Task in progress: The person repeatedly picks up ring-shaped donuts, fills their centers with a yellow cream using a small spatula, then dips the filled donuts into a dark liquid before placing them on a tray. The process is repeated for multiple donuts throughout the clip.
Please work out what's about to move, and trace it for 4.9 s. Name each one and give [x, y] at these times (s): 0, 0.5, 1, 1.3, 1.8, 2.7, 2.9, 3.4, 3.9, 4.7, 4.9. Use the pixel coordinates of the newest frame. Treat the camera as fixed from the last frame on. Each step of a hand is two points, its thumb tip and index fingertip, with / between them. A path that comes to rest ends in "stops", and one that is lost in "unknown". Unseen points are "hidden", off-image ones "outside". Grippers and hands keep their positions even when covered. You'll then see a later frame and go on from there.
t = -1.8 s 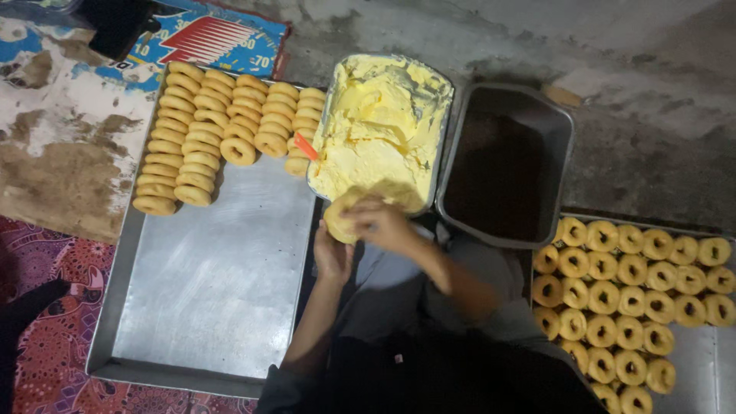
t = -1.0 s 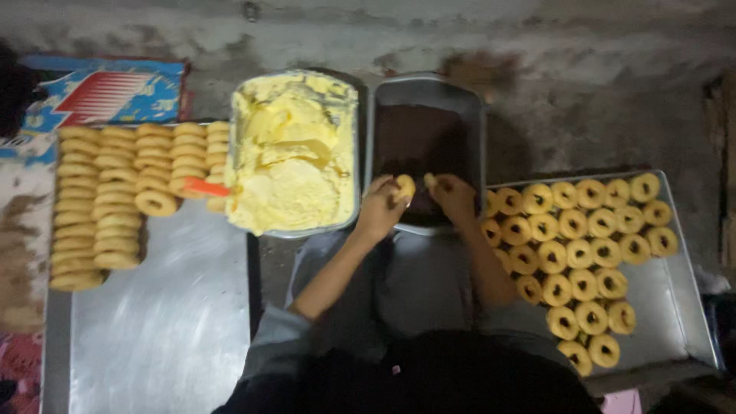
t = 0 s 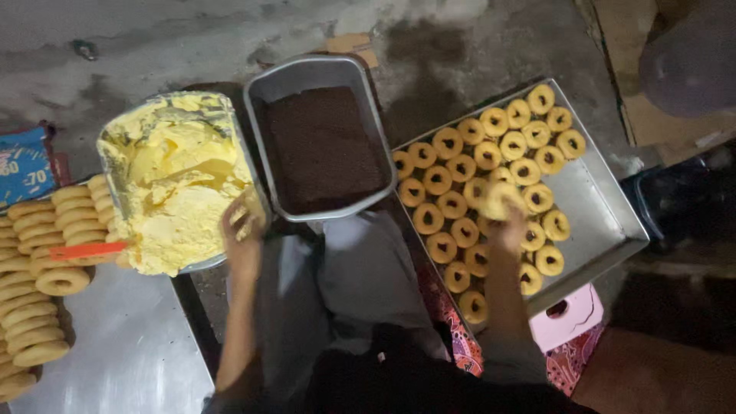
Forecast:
ring donut: [497, 207] [575, 247] hidden hidden hidden hidden hidden hidden hidden hidden hidden
ring donut: [503, 199] [575, 240] [552, 242] stops
ring donut: [40, 353] [40, 353] [40, 353] [14, 362] [217, 297] [199, 295] [200, 286] [199, 281] [301, 177] [336, 169] [448, 163]
ring donut: [36, 338] [36, 338] [36, 338] [9, 347] [222, 277] [174, 293] [178, 225] [179, 247] [331, 162] [340, 156] [448, 153]
left hand: [256, 221]/[236, 208] [178, 346]/[158, 346] [53, 356]/outside [17, 342]/outside [196, 300]/[181, 301] [156, 303]/[173, 282] [163, 303]/[174, 285] [169, 300]/[174, 280] [299, 188]/[292, 187] [319, 171]/[329, 167] [298, 179]/[298, 161]
right hand: [502, 202]/[516, 194] [584, 232]/[593, 241] [504, 209]/[549, 204] [404, 177]/[427, 159] [209, 259]/[217, 263] [185, 296]/[161, 290] [177, 248]/[157, 249] [182, 260]/[164, 257] [336, 157]/[335, 151] [338, 171]/[338, 158] [462, 159]/[460, 158]

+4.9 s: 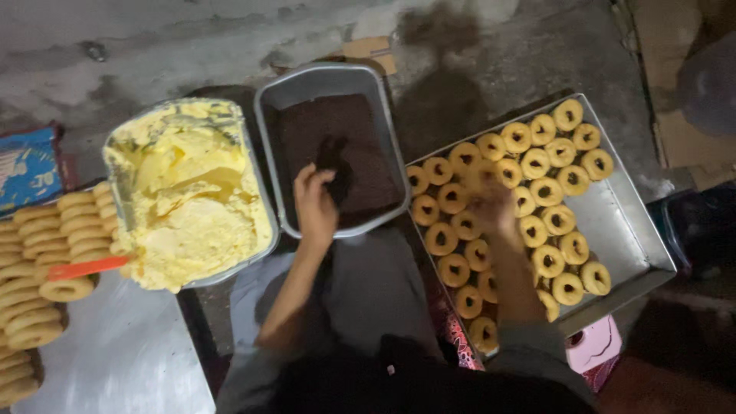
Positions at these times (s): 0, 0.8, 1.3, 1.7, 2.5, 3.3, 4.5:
ring donut: [482, 175] [554, 212] stops
bunch of ring donuts: outside outside outside outside outside [146, 332] [130, 335]
left hand: [326, 194]/[327, 176] [127, 402]/outside outside outside outside [93, 315]/[98, 320] [18, 409]/outside
right hand: [496, 184]/[493, 182] [571, 191]/[616, 191] [475, 219]/[489, 208] [428, 212]/[439, 204] [420, 221]/[428, 214] [415, 222]/[417, 214] [425, 239]/[424, 233]

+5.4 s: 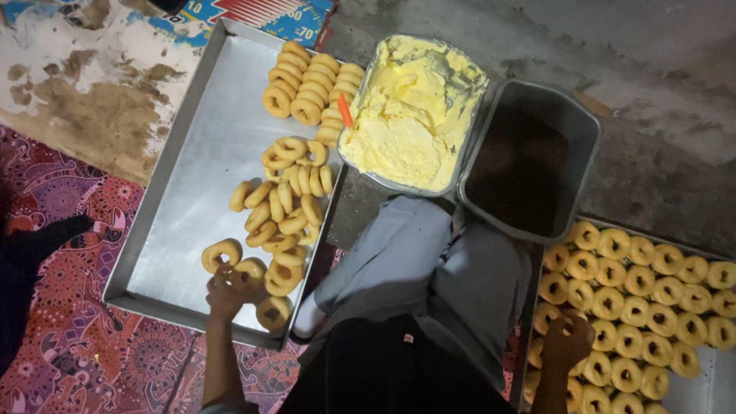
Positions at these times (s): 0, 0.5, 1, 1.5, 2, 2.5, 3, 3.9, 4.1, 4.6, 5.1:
ring donut: [222, 255] [259, 239] [378, 230] [360, 195] [366, 189] [374, 180] [482, 189] [548, 191] [609, 260] outside outside
ring donut: hidden [270, 234] [394, 209] [403, 152] [398, 153] [401, 178] [520, 194] [528, 191] [588, 253] outside outside
left hand: [257, 277]/[217, 258] [274, 249]/[248, 244] [364, 228]/[370, 225] [335, 189]/[356, 182] [348, 190]/[357, 180] [361, 187]/[371, 175] [470, 188]/[476, 188] [532, 186]/[541, 186] [540, 205]/[542, 173] [401, 207]/[399, 201] [363, 235]/[361, 225]
right hand: [569, 316]/[571, 312] [497, 277]/[498, 269] [397, 217]/[402, 202] [401, 164]/[394, 157] [391, 168]/[386, 158] [408, 193]/[405, 180] [536, 199]/[546, 186] [583, 195]/[582, 187] [630, 269]/[621, 259] outside outside

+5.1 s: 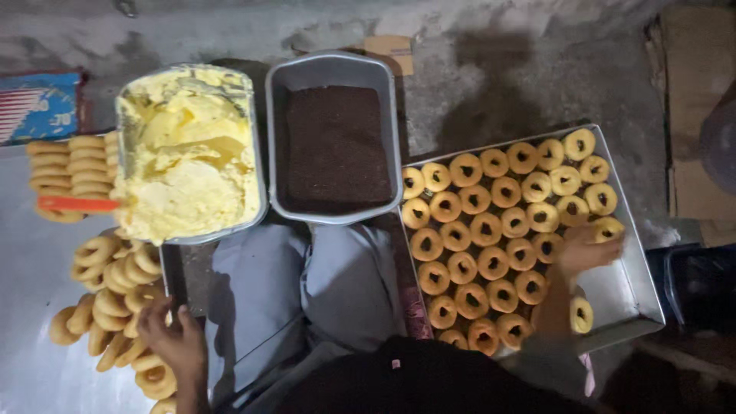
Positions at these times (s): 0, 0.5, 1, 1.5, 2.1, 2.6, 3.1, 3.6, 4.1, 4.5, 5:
gray tub of chocolate sprinkles: [333, 137] [322, 126] [322, 123] [318, 114] [317, 146] stops
ring donut: [607, 231] [576, 215] stops
ring donut: hidden hidden hidden [8, 331] outside [95, 305] [92, 297] [106, 289] [130, 270] [122, 270] [115, 264]
ring donut: hidden hidden hidden [29, 318] [20, 321] [114, 290] [149, 255] [114, 277] [108, 247] [102, 246] [121, 243]
left hand: [183, 310]/[169, 303] [261, 302]/[232, 281] [251, 291]/[222, 271] [252, 291]/[223, 272] [66, 298]/[33, 296] [143, 290]/[139, 286] [147, 282]/[135, 275] [124, 278]/[161, 255] [140, 268]/[163, 249] [134, 269]/[158, 248] [135, 266]/[156, 244]
right hand: [603, 215]/[639, 222] [334, 180]/[334, 178] [323, 190]/[328, 193] [325, 187]/[333, 188] [335, 220]/[335, 214] [169, 315]/[153, 305] [200, 230]/[190, 226] [170, 291]/[158, 249] [166, 258]/[150, 252] [158, 253]/[139, 251] [176, 256]/[153, 249]

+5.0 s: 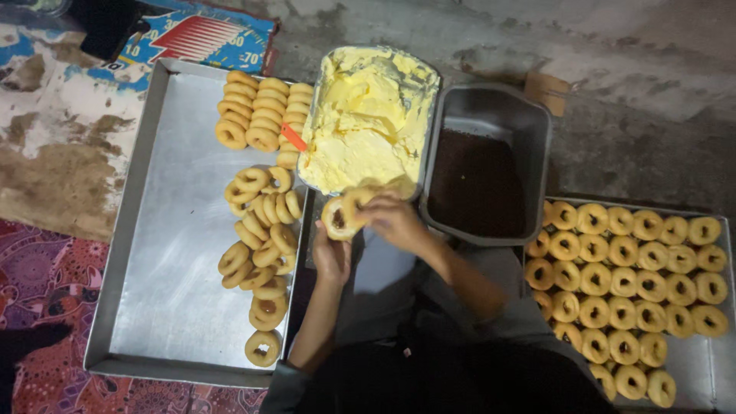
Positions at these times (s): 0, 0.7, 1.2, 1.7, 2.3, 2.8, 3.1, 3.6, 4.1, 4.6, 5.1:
ring donut: [338, 219] [462, 202] [504, 199] [622, 273] outside hidden hidden hidden hidden hidden hidden
ring donut: [359, 205] [482, 193] [486, 196] [597, 265] [718, 381] [698, 369] [687, 362] stops
ring donut: hidden hidden hidden hidden hidden hidden [262, 249] [316, 254] [326, 255] [329, 228] [330, 233]
ring donut: hidden hidden hidden hidden hidden hidden [269, 252] [345, 264] [330, 243] [339, 205] [335, 220]
left hand: [318, 221]/[336, 207] [444, 200]/[444, 201] [464, 193]/[476, 192] [497, 216]/[497, 193] [294, 312]/[293, 305] [264, 284]/[226, 280] [292, 263]/[276, 230] [321, 278]/[311, 255] [312, 252]/[311, 242] [304, 221]/[326, 213] [310, 226]/[329, 213]
right hand: [367, 228]/[358, 216] [487, 203]/[484, 191] [507, 213]/[516, 200] [613, 287]/[605, 282] outside [720, 331]/outside [570, 268]/[582, 259] [349, 266]/[339, 259] [335, 278]/[329, 245] [341, 219]/[333, 203] [348, 226]/[337, 212]

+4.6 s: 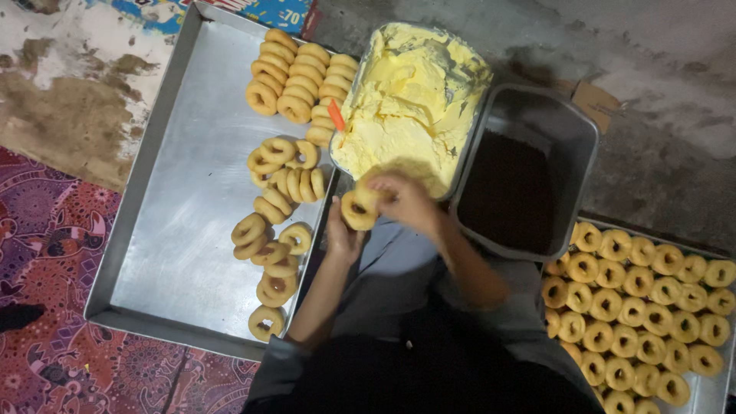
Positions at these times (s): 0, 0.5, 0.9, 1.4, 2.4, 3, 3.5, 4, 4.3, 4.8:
ring donut: [358, 210] [359, 216] [387, 212] [522, 204] [723, 398] outside hidden hidden hidden hidden
ring donut: [373, 189] [366, 204] [420, 204] [539, 217] [718, 392] outside [716, 394] stops
ring donut: hidden hidden hidden hidden hidden hidden [292, 189] [340, 245] [367, 251] [368, 220]
ring donut: hidden hidden hidden hidden hidden hidden [306, 184] [350, 241] [398, 208] [406, 155]
left hand: [335, 198]/[358, 194] [341, 206]/[362, 195] [371, 210]/[386, 199] [512, 208]/[510, 201] [499, 217]/[504, 197] [279, 266]/[272, 256] [319, 180]/[295, 168] [343, 240]/[328, 234] [349, 230]/[355, 231] [365, 218]/[363, 207]
right hand: [376, 206]/[371, 187] [382, 214]/[374, 199] [420, 233]/[415, 220] [558, 224]/[560, 216] outside outside outside [426, 247]/[432, 219] [398, 225]/[402, 208] [393, 175]/[399, 162]

